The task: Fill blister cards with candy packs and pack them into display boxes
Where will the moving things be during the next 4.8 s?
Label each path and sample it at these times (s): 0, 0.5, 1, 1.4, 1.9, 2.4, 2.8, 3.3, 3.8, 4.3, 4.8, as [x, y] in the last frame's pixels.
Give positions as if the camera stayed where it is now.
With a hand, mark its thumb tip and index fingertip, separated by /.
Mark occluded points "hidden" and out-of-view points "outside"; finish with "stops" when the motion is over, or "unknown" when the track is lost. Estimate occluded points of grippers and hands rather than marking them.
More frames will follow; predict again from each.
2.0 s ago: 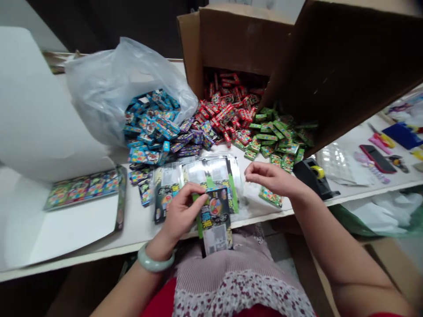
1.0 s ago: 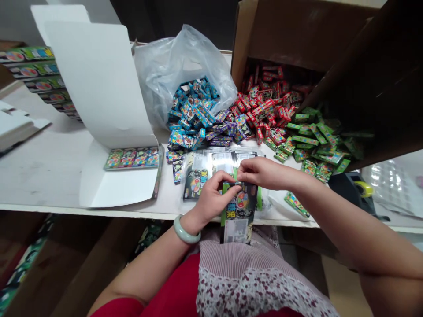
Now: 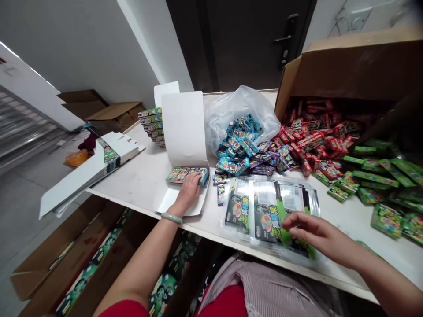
green candy pack: [376, 263] [376, 263] [376, 254] [366, 258] [374, 265] [402, 271] stops
clear plastic tray strip: hidden [366, 233] [375, 233] [378, 240] [373, 233] [381, 241] [379, 238] [381, 236] [389, 231] [397, 229] [393, 229]
left hand: [200, 184]/[205, 176] [283, 197]/[282, 193] [345, 227]/[358, 227] [351, 222]/[354, 228] [355, 209]/[351, 214] [349, 211]/[345, 210] [347, 221]/[347, 215] [353, 221]/[354, 213] [362, 217]/[362, 213] [375, 217]/[362, 215] [370, 218]/[361, 216]
right hand: [288, 229]/[283, 230] outside/[421, 259] [382, 273]/[382, 254] [375, 276]/[366, 256] [372, 274]/[361, 261] outside outside [415, 257]/[410, 249] outside/[420, 247] outside/[422, 247] [422, 245]/[422, 247]

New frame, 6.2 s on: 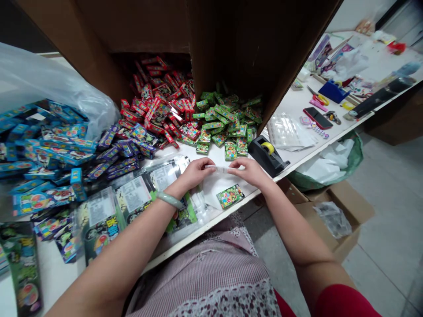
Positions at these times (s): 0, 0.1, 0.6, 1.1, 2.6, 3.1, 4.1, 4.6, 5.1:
green candy pack: [231, 196] [231, 196] [231, 196] [231, 196] [219, 189] [218, 194] stops
black and green blister card: hidden hidden hidden hidden [132, 213] [148, 220] [113, 218] [110, 234] [117, 218]
left hand: [216, 170]/[215, 170] [216, 169]/[215, 169] [214, 165]/[212, 169] [213, 166]/[211, 168] [200, 173]/[204, 161] [143, 230]/[120, 212] [102, 229]/[112, 209] [85, 227]/[105, 214] [103, 238]/[114, 227]
right hand: [229, 171]/[230, 170] [227, 170]/[231, 171] [229, 168]/[232, 171] [228, 169]/[233, 172] [225, 187]/[222, 189] [133, 215]/[121, 192] [103, 212]/[108, 213] [121, 223]/[144, 213] [122, 246]/[140, 231]

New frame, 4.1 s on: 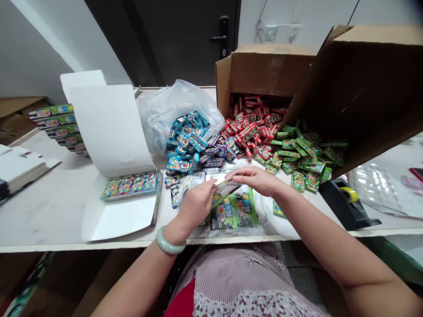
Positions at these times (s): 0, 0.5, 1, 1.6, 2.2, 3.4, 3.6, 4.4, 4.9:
clear plastic tray strip: [297, 196] [297, 196] [297, 196] [297, 196] [297, 196] [297, 196] [297, 196] [297, 196] [289, 189]
black and green blister card: [225, 187] [218, 196] [218, 189] [226, 217] [229, 222] [223, 229] [223, 231] [233, 228] [234, 225]
left hand: [215, 191]/[219, 182] [211, 185]/[215, 183] [212, 197]/[213, 194] [218, 194]/[219, 189] [220, 209]/[217, 189] [221, 201]/[219, 203] [217, 207]/[220, 206] [225, 208]/[224, 205] [223, 202]/[223, 201]
right hand: [231, 180]/[226, 183] [229, 192]/[237, 193] [219, 208]/[226, 205] [234, 212]/[234, 201] [242, 208]/[239, 191] [230, 201]/[233, 204] [234, 207]/[233, 208] [243, 207]/[240, 202] [313, 195]/[311, 195]

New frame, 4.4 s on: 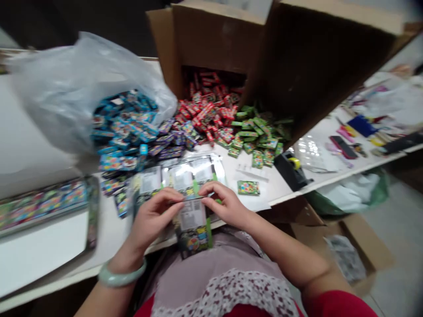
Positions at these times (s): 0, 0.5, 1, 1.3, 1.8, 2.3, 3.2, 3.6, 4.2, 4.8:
black and green blister card: [194, 226] [200, 220] [199, 222] [184, 229] [179, 231] [176, 233] [180, 202] [182, 193] [163, 203] [163, 203]
green candy pack: hidden hidden hidden hidden hidden hidden [279, 141] [256, 155] [205, 182] [200, 185]
left hand: [184, 206]/[182, 203] [183, 199]/[183, 198] [187, 200]/[186, 200] [187, 199]/[187, 200] [185, 198]/[185, 199] [191, 199]/[186, 198] unknown
right hand: [204, 200]/[201, 196] [270, 171]/[268, 172] [271, 170]/[271, 172] [191, 194]/[193, 196] [191, 193]/[194, 194] [192, 191]/[196, 192] [277, 144]/[283, 136] [267, 145]/[262, 144] [216, 175]/[211, 167] [200, 207]/[197, 172]

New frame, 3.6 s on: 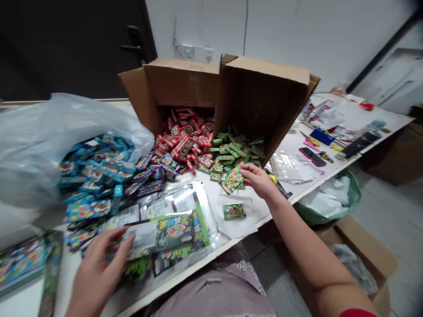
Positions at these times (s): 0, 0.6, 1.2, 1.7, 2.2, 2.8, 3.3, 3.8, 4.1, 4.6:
black and green blister card: [159, 235] [129, 255] [129, 255] [157, 237] [145, 253] [137, 245] [118, 248] [115, 252] [109, 263] [122, 257]
green candy pack: [233, 180] [182, 219] [178, 223] [204, 202] [192, 233] hidden hidden hidden hidden hidden
red candy pack: hidden hidden hidden hidden hidden hidden [205, 167] [198, 191] [185, 208] [175, 225]
left hand: [135, 238]/[130, 230] [166, 231]/[183, 233] [176, 233]/[172, 224] [172, 249]/[171, 211] [168, 266]/[162, 220] [161, 253]/[148, 220] [143, 254]/[129, 223] [143, 256]/[127, 224] [140, 267]/[124, 231] [149, 268]/[133, 228]
right hand: [240, 170]/[237, 168] [192, 209]/[188, 201] [180, 248]/[173, 209] [207, 216]/[203, 191] [200, 243]/[178, 222] [174, 227]/[167, 214] [203, 170]/[207, 165] [198, 178]/[197, 182] [186, 198]/[188, 186] [186, 235]/[165, 218]

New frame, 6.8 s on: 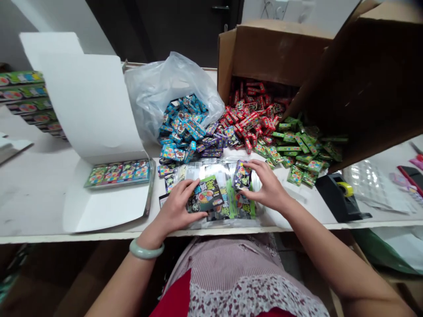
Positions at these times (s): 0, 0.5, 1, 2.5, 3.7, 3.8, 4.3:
black and green blister card: [199, 197] [207, 198] [190, 197] [192, 198] [210, 201] [214, 202] [222, 206]
blue candy pack: hidden hidden hidden [234, 171] [237, 197] [238, 197] [230, 176]
left hand: [205, 211]/[201, 180] [212, 217]/[207, 180] [199, 214]/[189, 180] [200, 213]/[194, 181] [213, 219]/[214, 183] [215, 220]/[215, 184] [214, 196]/[210, 177]
right hand: [241, 189]/[240, 165] [229, 213]/[221, 179] [211, 188]/[203, 177] [240, 177]/[241, 173] [239, 211]/[224, 187] [235, 217]/[222, 182] [238, 188]/[240, 171]

